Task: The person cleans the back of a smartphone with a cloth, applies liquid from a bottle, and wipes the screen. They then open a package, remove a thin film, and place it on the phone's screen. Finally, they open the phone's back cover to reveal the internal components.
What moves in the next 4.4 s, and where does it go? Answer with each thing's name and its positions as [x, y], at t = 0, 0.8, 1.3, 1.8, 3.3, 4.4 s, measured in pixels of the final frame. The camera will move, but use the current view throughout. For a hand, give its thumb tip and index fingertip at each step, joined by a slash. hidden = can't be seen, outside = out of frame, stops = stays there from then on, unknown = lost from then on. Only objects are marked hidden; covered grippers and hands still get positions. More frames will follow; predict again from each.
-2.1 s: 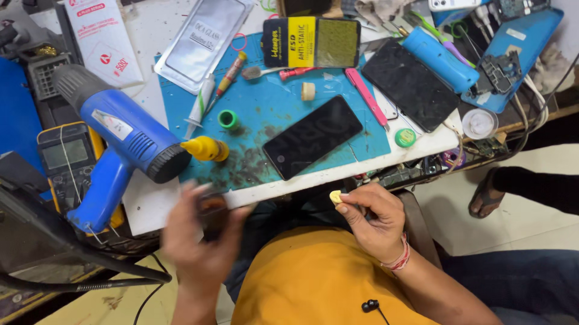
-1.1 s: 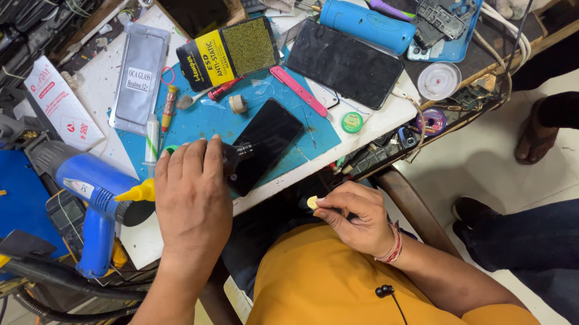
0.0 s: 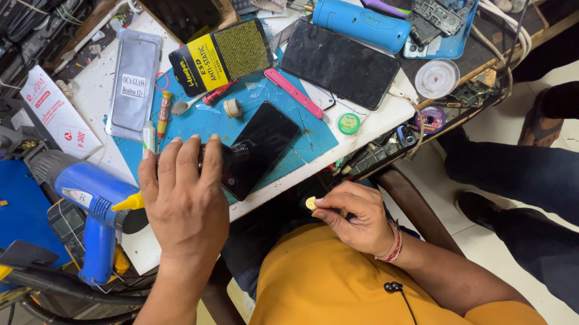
brown bottle with yellow-green label: [228, 157] [230, 154] [214, 160] [148, 291] [119, 279] [119, 279]
small yellow cloth: [311, 203] [314, 201] [312, 197] [219, 158] [212, 179] [235, 195]
left hand: [209, 167]/[214, 137] [216, 165]/[221, 135] [223, 174]/[203, 140] [187, 273]/[130, 282] [210, 266]/[145, 301] [250, 217]/[187, 183]
right hand: [315, 212]/[318, 201] [315, 209]/[319, 199] [316, 206]/[320, 195] [228, 168]/[221, 163] [231, 187]/[214, 190] [252, 206]/[237, 203]

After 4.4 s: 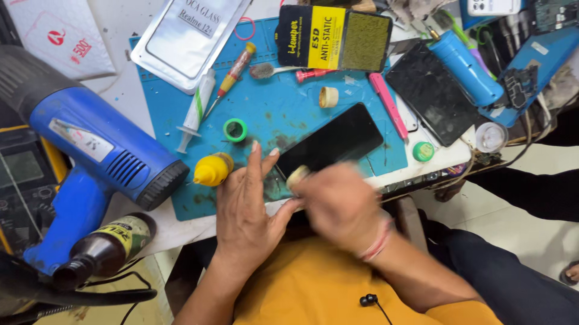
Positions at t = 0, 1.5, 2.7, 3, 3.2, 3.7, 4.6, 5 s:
small yellow cloth: [297, 176] [300, 173] [373, 130] [367, 132] [364, 119] [269, 159] [288, 183] [291, 139]
left hand: [296, 204]/[254, 144] [298, 199]/[249, 144] [301, 205]/[256, 154] [300, 204]/[255, 153] [299, 203]/[252, 153] [291, 201]/[238, 151] [295, 206]/[236, 149] [298, 201]/[232, 149]
right hand: [313, 193]/[302, 186] [312, 184]/[306, 177] [377, 139]/[376, 130] [373, 138]/[371, 130] [363, 122]/[368, 117] [274, 168]/[269, 158] [297, 189]/[293, 180] [295, 145]/[295, 140]

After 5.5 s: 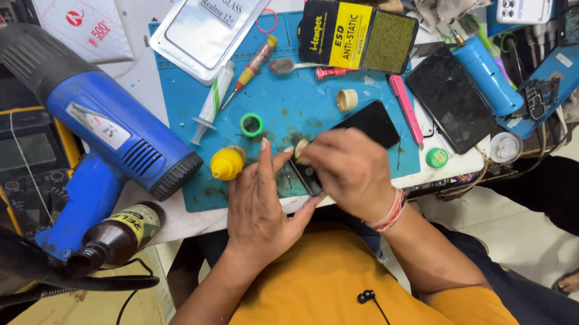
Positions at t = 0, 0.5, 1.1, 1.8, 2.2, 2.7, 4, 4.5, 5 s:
small yellow cloth: [301, 148] [311, 188] [308, 188] [310, 193] [319, 183] [383, 151] [378, 121] [322, 142] [333, 132]
right hand: [309, 160]/[306, 147] [329, 201]/[311, 193] [328, 200]/[309, 192] [320, 195]/[310, 188] [330, 192]/[324, 184] [388, 155]/[387, 146] [385, 128]/[380, 125] [326, 156]/[324, 152] [338, 142]/[336, 136]

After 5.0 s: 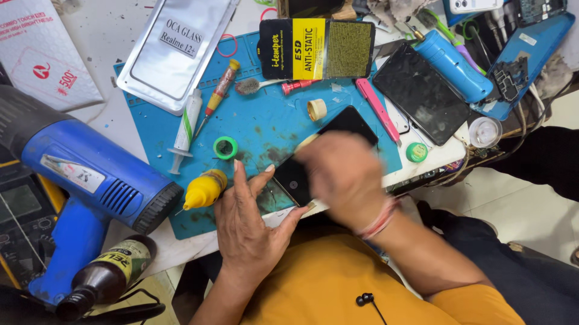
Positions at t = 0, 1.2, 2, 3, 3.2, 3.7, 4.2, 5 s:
small yellow cloth: [306, 144] [371, 130] [471, 23] stops
black smartphone: [335, 134] [335, 134] [335, 134] [320, 172] [329, 166] [314, 164] stops
silver OCA glass package: [178, 47] [178, 47] [178, 47] [178, 47] [178, 47] [178, 47] outside outside
left hand: [302, 209]/[237, 163] [308, 207]/[241, 159] [316, 215]/[267, 166] [338, 279]/[290, 226] [311, 293]/[281, 253] [293, 299]/[275, 257] [271, 283]/[263, 270] outside
right hand: [313, 153]/[309, 147] [371, 138]/[375, 134] [491, 108]/[496, 91] [358, 173]/[340, 158] [363, 153]/[346, 146] [314, 88]/[318, 84] outside outside

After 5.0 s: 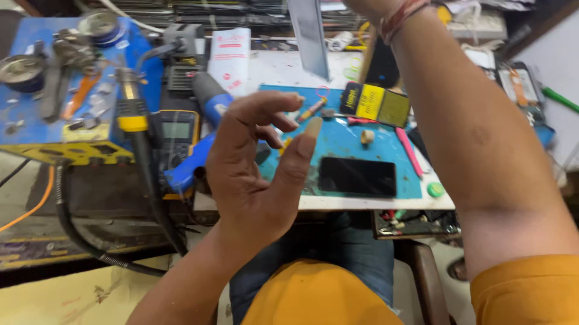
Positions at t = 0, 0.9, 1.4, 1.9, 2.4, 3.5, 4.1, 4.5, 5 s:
silver OCA glass package: [309, 36] [555, 274] [493, 260] [478, 275] [487, 290] hidden [413, 263] stops
left hand: [310, 145]/[288, 121] [578, 266]/[566, 262] [551, 241]/[545, 245] [539, 275]/[534, 275] [513, 282]/[496, 272] [517, 236]/[546, 284] [535, 256]/[536, 291] [532, 257]/[533, 292] [528, 261]/[528, 291]
right hand: [337, 3]/[329, 6] [573, 203]/[535, 187] [502, 303]/[500, 294] outside [555, 253]/[545, 248] [554, 283]/[571, 284] [548, 286]/[562, 289] [545, 287]/[556, 289] [542, 287]/[551, 287]

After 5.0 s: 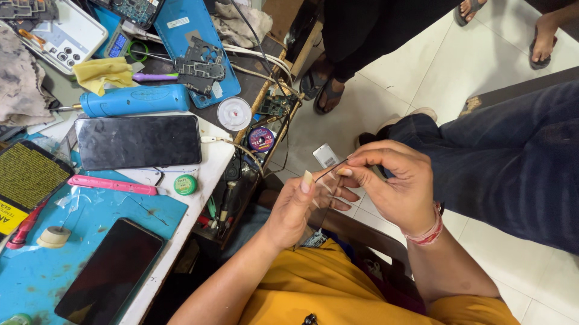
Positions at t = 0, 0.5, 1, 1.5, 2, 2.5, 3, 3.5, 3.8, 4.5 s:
black-edged clear glass panel: [326, 194] [329, 193] [330, 193] [326, 185] [317, 175] [321, 169] [209, 139] outside outside [153, 315]
thin clear protective film: hidden hidden hidden hidden hidden [337, 179] [395, 179] hidden hidden hidden
left hand: [306, 180]/[350, 170] [310, 181]/[352, 172] [311, 180]/[353, 175] [300, 161]/[347, 152] [294, 160]/[338, 141] [292, 142]/[345, 132] [110, 130]/[189, 71] outside/[158, 271] outside outside/[136, 255]
right hand: [348, 167]/[352, 160] [352, 167]/[356, 162] [350, 170]/[357, 165] [343, 179]/[352, 180] [341, 154]/[352, 123] [343, 169]/[345, 166] [445, 172]/[442, 170] outside outside [227, 206]/[240, 265]

